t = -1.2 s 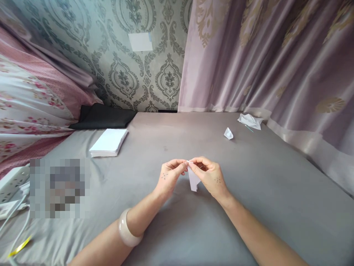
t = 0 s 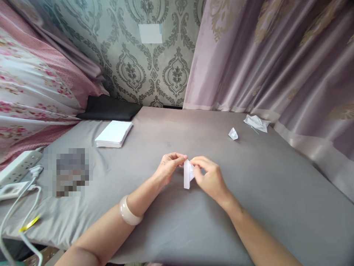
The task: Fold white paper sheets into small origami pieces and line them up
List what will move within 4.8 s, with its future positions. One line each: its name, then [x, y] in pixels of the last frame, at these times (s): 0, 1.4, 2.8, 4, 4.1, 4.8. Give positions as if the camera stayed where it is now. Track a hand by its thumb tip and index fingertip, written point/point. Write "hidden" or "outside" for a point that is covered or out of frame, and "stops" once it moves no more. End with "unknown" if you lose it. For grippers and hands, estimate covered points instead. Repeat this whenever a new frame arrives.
white folded paper piece: [188, 174] [199, 164] [190, 153] [190, 156] [191, 155] [190, 158]
left hand: [189, 157]/[186, 161] [192, 164]/[193, 167] [186, 154]/[184, 153] stops
right hand: [194, 165]/[187, 164] [197, 158]/[197, 167] [187, 163]/[187, 171] [187, 165]/[188, 171] [187, 164]/[188, 172] [185, 167]/[185, 172]

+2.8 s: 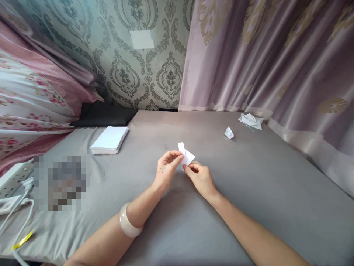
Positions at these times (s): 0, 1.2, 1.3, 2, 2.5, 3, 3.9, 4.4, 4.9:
white folded paper piece: [186, 155] [187, 157] [187, 157] [187, 160] [187, 161] [191, 167] [193, 170] [193, 172] [194, 174]
left hand: [183, 156]/[181, 155] [183, 156]/[181, 156] [184, 156]/[182, 157] [183, 156]/[182, 156] [184, 157]/[185, 160] [188, 162]/[191, 163] [191, 164]/[190, 164] [190, 163]/[190, 165] [188, 161]/[189, 164]
right hand: [184, 165]/[185, 173] [185, 167]/[185, 173] [185, 166]/[186, 173] [182, 169]/[183, 174] [191, 161]/[185, 163] [194, 164]/[187, 160] [195, 163]/[191, 161] [196, 166]/[190, 165] [196, 166]/[188, 162]

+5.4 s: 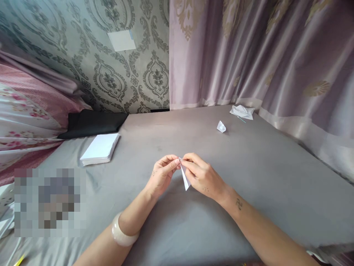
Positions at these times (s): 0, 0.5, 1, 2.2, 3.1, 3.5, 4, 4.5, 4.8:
white folded paper piece: [185, 177] [185, 178] [185, 180] [182, 175] [183, 177] [180, 175] [187, 180] [185, 185] [185, 184]
left hand: [178, 161]/[178, 160] [179, 161]/[176, 158] [178, 160]/[176, 158] [180, 161]/[180, 164] [180, 161]/[179, 159] [178, 160]/[176, 160] [183, 163]/[180, 172] [182, 162]/[175, 174] [180, 161]/[175, 174]
right hand: [189, 167]/[179, 167] [191, 169]/[180, 172] [181, 165]/[180, 168] [184, 162]/[178, 160] [179, 161]/[176, 162] [177, 159]/[175, 162] [181, 164]/[180, 170] [179, 167]/[181, 176] [178, 168]/[181, 175]

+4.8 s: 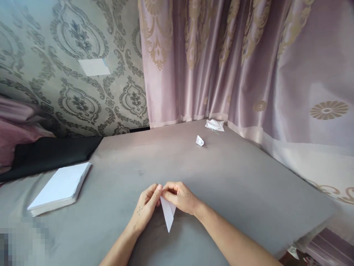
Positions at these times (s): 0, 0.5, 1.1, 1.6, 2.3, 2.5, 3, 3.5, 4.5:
white folded paper piece: [168, 211] [168, 213] [166, 209] [170, 193] [169, 192] [169, 190] [158, 186] [160, 185] [165, 185]
left hand: [161, 185]/[157, 202] [162, 186]/[155, 202] [161, 184]/[154, 200] [166, 186]/[168, 189] [165, 187]/[167, 187] [165, 186]/[168, 186] [159, 187]/[158, 186] [159, 188]/[159, 188] [158, 191]/[160, 192]
right hand: [160, 194]/[163, 201] [162, 193]/[166, 200] [160, 191]/[164, 199] [168, 178]/[166, 183] [168, 179]/[168, 182] [168, 178]/[165, 182] [161, 190]/[162, 172] [164, 192]/[159, 176] [166, 186]/[162, 182]

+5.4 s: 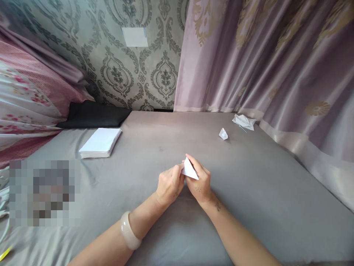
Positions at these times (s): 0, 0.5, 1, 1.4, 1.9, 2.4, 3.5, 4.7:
white folded paper piece: [189, 169] [189, 170] [176, 163] [185, 168] [179, 171] [181, 178] [184, 176] [182, 173]
left hand: [181, 171]/[185, 168] [179, 171]/[184, 167] [177, 167]/[176, 163] [180, 169]/[179, 164] [173, 169]/[177, 162] [181, 171]/[182, 168] [185, 170]/[186, 169] [184, 166]/[182, 170]
right hand: [187, 167]/[186, 156] [188, 167]/[187, 156] [184, 172]/[184, 158] [191, 169]/[189, 162] [191, 173]/[183, 163] [186, 171]/[183, 167] [190, 168]/[188, 167] [184, 170]/[183, 173]

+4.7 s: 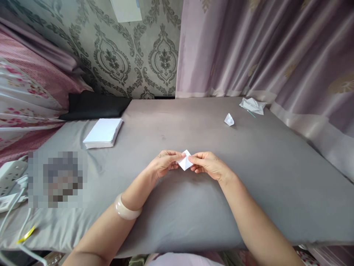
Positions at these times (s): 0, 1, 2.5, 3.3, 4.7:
white folded paper piece: [186, 160] [181, 149] stops
left hand: [187, 154]/[186, 158] [177, 154]/[182, 153] [179, 156]/[177, 154] [174, 149]/[175, 151] [177, 154]/[181, 154]
right hand: [187, 157]/[187, 161] [185, 156]/[179, 147] [183, 157]/[180, 152] [188, 149]/[186, 152] [187, 152]/[178, 146]

